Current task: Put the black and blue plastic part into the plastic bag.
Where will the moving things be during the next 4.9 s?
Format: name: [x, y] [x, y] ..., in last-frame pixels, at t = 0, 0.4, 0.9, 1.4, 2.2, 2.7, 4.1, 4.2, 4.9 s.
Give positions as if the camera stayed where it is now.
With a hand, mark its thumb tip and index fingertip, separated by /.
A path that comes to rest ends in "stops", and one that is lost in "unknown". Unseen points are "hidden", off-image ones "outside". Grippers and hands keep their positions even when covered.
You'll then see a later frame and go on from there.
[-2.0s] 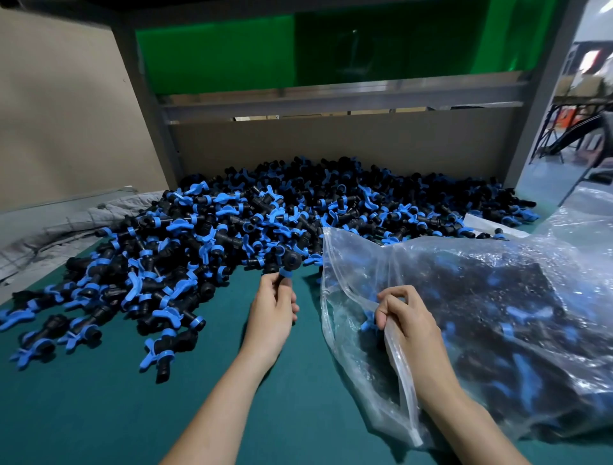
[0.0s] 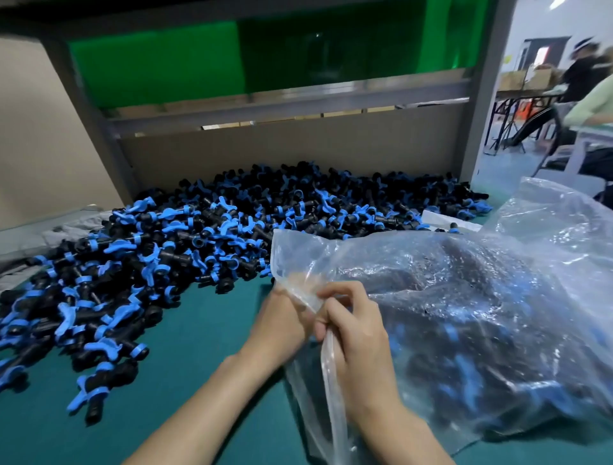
clear plastic zip bag: [450, 336] [430, 336] [429, 336] [423, 336] [419, 336] [416, 335] [416, 336] [417, 338] [426, 331]
black and blue plastic valve: hidden hidden hidden [260, 289] [206, 272] [240, 268] [213, 305] [260, 289] hidden
left hand: [309, 305]/[316, 312] [265, 285]/[259, 260] [287, 290]/[289, 270] [248, 292]/[248, 282] [200, 290]/[201, 289] [220, 286]/[224, 277] [224, 288]/[234, 285] [244, 291]/[254, 284] unknown
right hand: [321, 327]/[319, 334] [365, 317]/[356, 320] [363, 317]/[353, 323] [363, 317]/[352, 324] [360, 320]/[350, 326] [359, 319]/[350, 327] [357, 321]/[346, 326] [355, 320]/[343, 326] unknown

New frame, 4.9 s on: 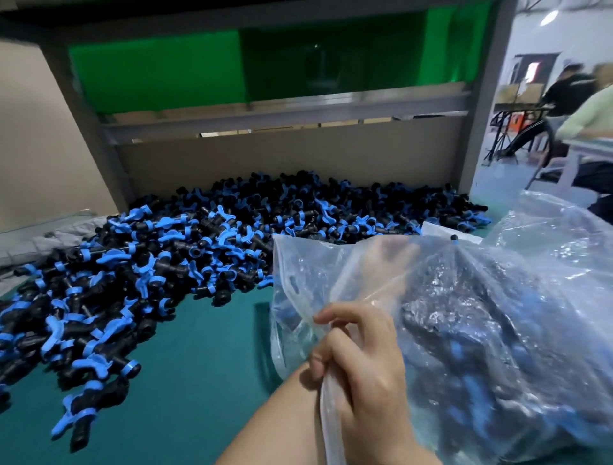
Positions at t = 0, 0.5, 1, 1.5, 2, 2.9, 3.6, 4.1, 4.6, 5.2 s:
clear plastic zip bag: [435, 351] [443, 347] [435, 351] [427, 354] [416, 356] [420, 356] [425, 356] [446, 359] [452, 354] [439, 354]
black and blue plastic valve: [216, 290] [216, 290] [219, 292] [213, 290] [206, 289] [182, 285] [298, 351] hidden hidden hidden

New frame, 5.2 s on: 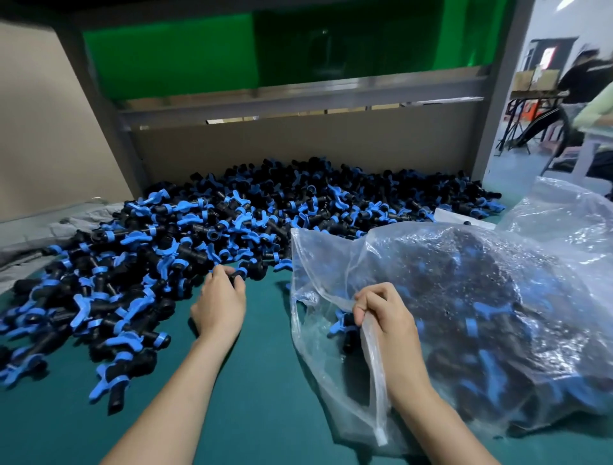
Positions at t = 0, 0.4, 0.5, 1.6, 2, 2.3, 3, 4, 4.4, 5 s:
clear plastic zip bag: [455, 331] [445, 332] [441, 331] [437, 332] [435, 332] [436, 332] [437, 333] [447, 331] [452, 330] [435, 333]
black and blue plastic valve: [249, 270] [235, 277] [231, 275] [195, 269] [179, 274] [179, 272] [236, 278] hidden hidden hidden
black and blue plastic valve: [121, 377] [121, 377] [121, 377] [121, 377] [121, 377] [121, 377] [121, 377] [121, 377] [121, 377] [173, 370]
black and blue plastic valve: [128, 342] [128, 342] [128, 342] [128, 342] [128, 342] [128, 342] [128, 342] [128, 342] [128, 342] [159, 335]
left hand: [234, 273]/[229, 272] [214, 287]/[214, 279] [212, 287]/[212, 279] [195, 287]/[205, 288] [197, 292]/[205, 289] [196, 289]/[206, 288] [223, 294]/[218, 282] unknown

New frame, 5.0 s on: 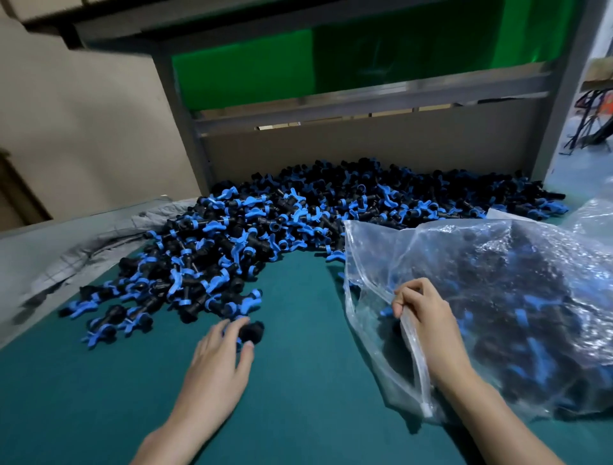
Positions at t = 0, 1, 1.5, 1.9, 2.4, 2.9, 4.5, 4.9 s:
clear plastic zip bag: [484, 318] [478, 318] [473, 316] [475, 314] [471, 317] [476, 317] [507, 311] [494, 317]
black and blue plastic valve: [246, 334] [309, 285] [309, 281] [265, 261] [296, 273] [251, 260] hidden hidden
black and blue plastic valve: [236, 305] [278, 277] [278, 277] [278, 277] [278, 277] [278, 277] [278, 277] [284, 274]
left hand: [249, 339]/[243, 313] [293, 290]/[294, 293] [290, 288]/[292, 289] [263, 280]/[278, 279] [286, 289]/[286, 277] [269, 278]/[279, 269] [377, 286]/[383, 290] [299, 281]/[293, 261]

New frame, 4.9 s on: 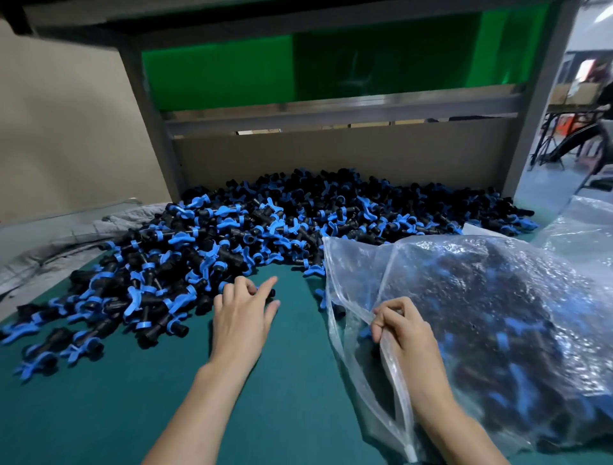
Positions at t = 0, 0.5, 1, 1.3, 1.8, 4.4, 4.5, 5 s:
clear plastic zip bag: [477, 343] [471, 341] [468, 341] [467, 341] [466, 342] [487, 343] [480, 346] [463, 346]
black and blue plastic valve: [259, 291] [261, 284] [269, 285] [269, 285] [248, 283] hidden hidden hidden
left hand: [274, 300]/[269, 278] [238, 280]/[244, 283] [237, 281]/[254, 287] [236, 282]/[251, 291] [237, 293]/[247, 294] [324, 301]/[335, 303] [274, 299]/[281, 294] [201, 308]/[188, 291]
right hand: [386, 336]/[378, 344] [387, 338]/[379, 346] [386, 336]/[377, 346] [386, 337]/[378, 347] [388, 338]/[378, 347] [370, 325]/[357, 330] [372, 330]/[357, 335] [359, 314]/[350, 319]

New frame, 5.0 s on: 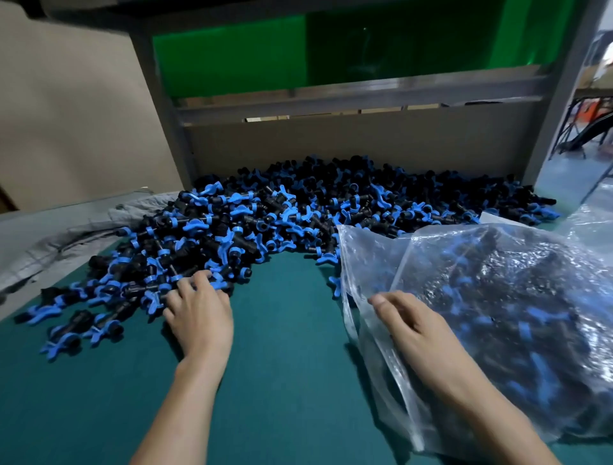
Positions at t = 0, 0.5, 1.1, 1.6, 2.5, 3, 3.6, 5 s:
clear plastic zip bag: [484, 334] [476, 333] [474, 330] [481, 333] [481, 332] [480, 333] [479, 332] [499, 332]
black and blue plastic valve: [206, 283] [236, 268] [295, 294] [289, 287] [284, 275] [287, 275] [237, 274] hidden
black and blue plastic valve: [183, 320] [188, 329] [201, 326] stops
left hand: [216, 293]/[203, 277] [222, 260]/[235, 262] [284, 284]/[292, 281] [277, 278]/[276, 281] [257, 262]/[264, 278] [258, 260]/[266, 279] [262, 286]/[260, 277] unknown
right hand: [376, 301]/[365, 306] [387, 328]/[357, 316] [395, 307]/[394, 298] [397, 303]/[396, 308] [399, 297]/[398, 302] [398, 297]/[396, 303] [397, 298]/[396, 303] [396, 295]/[392, 285]

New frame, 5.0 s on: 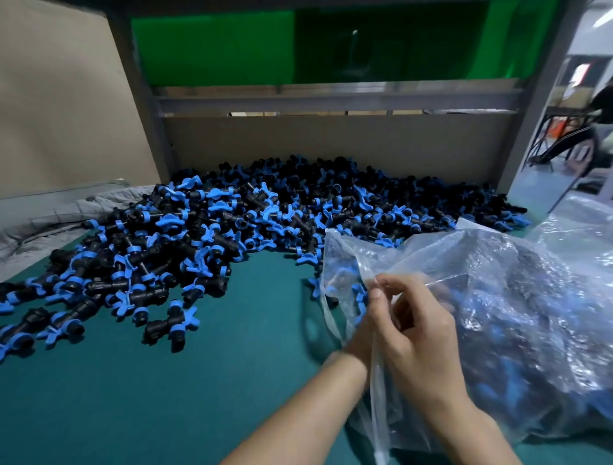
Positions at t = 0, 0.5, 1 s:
clear plastic zip bag: [474, 336] [474, 333] [458, 336]
black and blue plastic valve: [172, 326] [172, 326] [250, 296]
right hand: [375, 296]/[372, 286] [366, 303]/[367, 301] [370, 306]/[372, 306]

